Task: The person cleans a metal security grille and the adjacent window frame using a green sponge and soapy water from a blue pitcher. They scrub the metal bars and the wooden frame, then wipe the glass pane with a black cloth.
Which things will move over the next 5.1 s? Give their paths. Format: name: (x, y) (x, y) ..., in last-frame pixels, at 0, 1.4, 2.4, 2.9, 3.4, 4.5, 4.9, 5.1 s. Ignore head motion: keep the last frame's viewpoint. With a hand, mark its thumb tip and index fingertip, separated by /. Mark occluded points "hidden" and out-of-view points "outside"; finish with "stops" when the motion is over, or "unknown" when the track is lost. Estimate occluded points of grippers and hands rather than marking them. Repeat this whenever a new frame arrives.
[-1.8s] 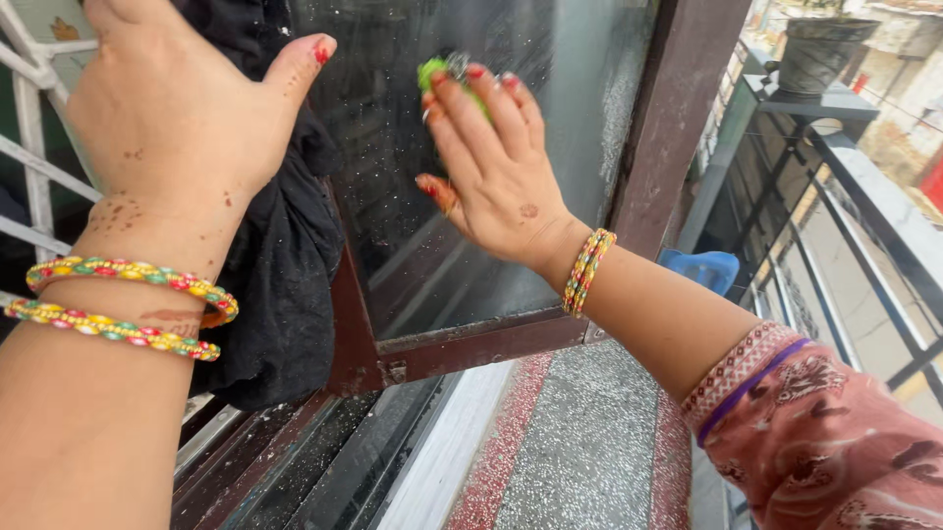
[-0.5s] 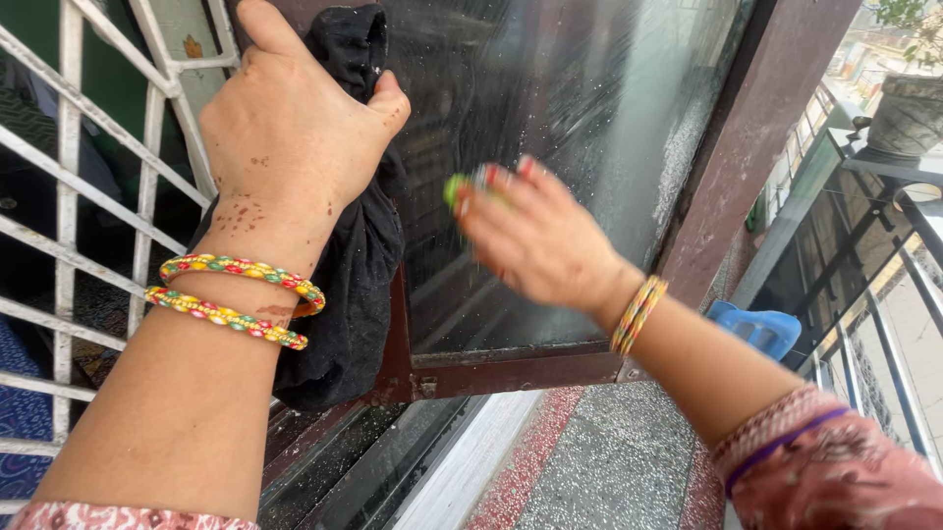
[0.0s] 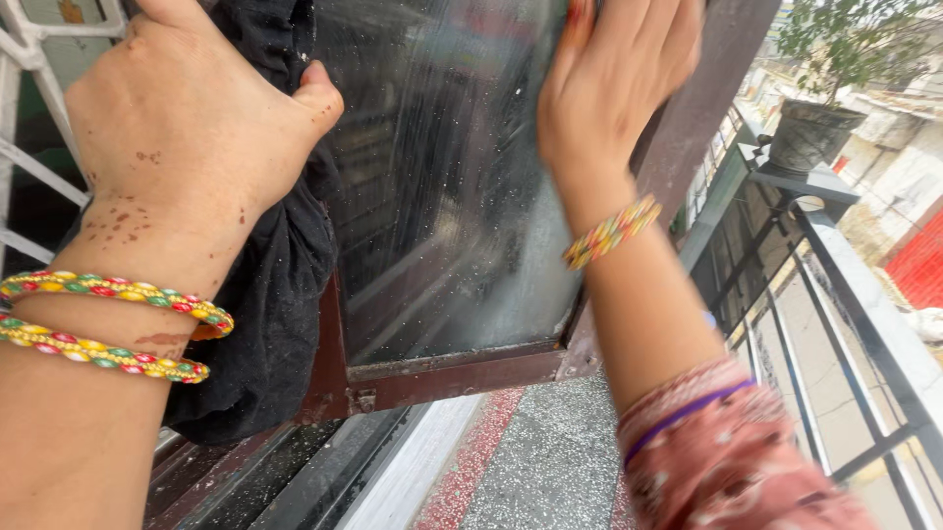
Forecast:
green sponge with steel wool scrubber: (619, 7) (550, 294) (428, 326) (388, 348) (502, 301) (461, 194) (551, 127) (453, 271)
black cloth: (273, 272) (301, 263) (307, 262) (308, 270) (299, 273) (311, 255) (302, 256) (310, 252)
left hand: (310, 71)/(160, 19) (321, 60)/(241, 65) (320, 61)/(240, 55) (317, 54)/(247, 68) (307, 57)/(155, 0) (322, 62)/(174, 3) (328, 67)/(186, 9) (331, 64)/(195, 6)
right hand: (581, 17)/outside (535, 300)/(560, 288) (456, 360)/(425, 329) (389, 390)/(362, 357) (501, 331)/(498, 294) (476, 249)/(452, 201) (541, 183)/(533, 135) (459, 306)/(433, 281)

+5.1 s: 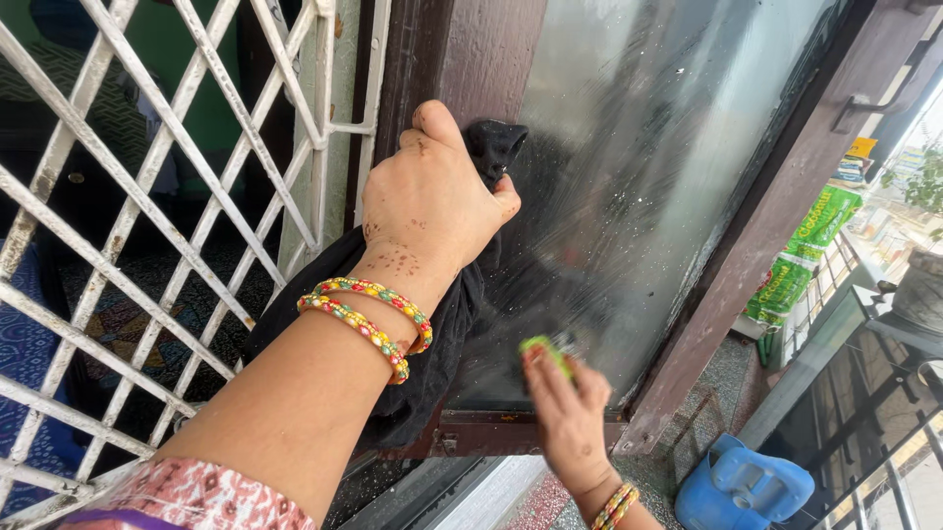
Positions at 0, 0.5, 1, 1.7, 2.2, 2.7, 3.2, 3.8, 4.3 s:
green sponge with steel wool scrubber: (545, 352) (547, 345) (646, 135) (645, 329) (657, 307) (752, 185) (651, 372) (614, 389) (461, 434)
right hand: (543, 384)/(527, 356) (563, 389)/(539, 353) (646, 212)/(640, 146) (628, 350)/(655, 317) (640, 333)/(667, 297) (725, 205)/(772, 169) (641, 374)/(663, 363) (616, 405)/(616, 380) (474, 443)/(479, 421)

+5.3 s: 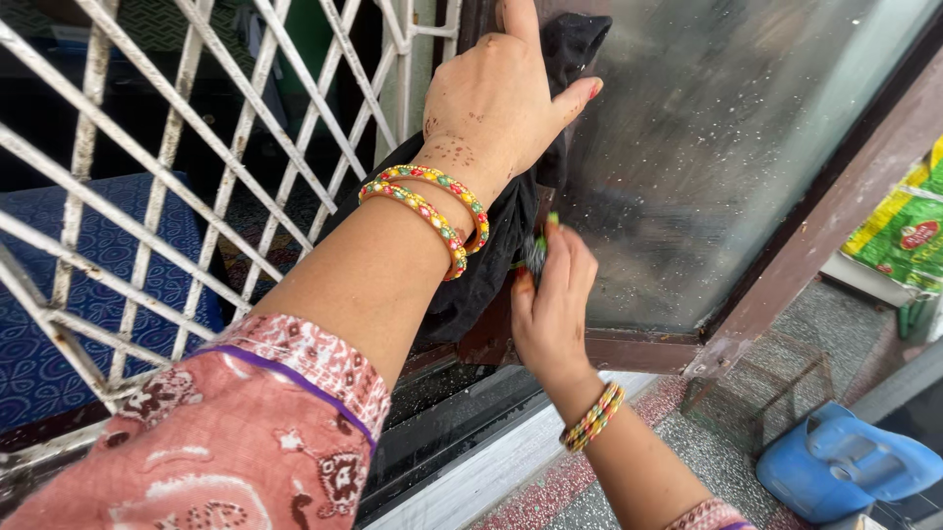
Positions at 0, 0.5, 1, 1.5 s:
green sponge with steel wool scrubber: (541, 246) (574, 181) (554, 289) hidden
black cloth: (501, 228) (491, 224) (472, 230) (460, 222)
left hand: (587, 88)/(501, 6) (560, 62)/(506, 34) (541, 79)/(484, 67) (520, 87)/(474, 75)
right hand: (529, 277)/(551, 226) (581, 235)/(575, 181) (564, 303)/(548, 272) (534, 290)/(540, 262)

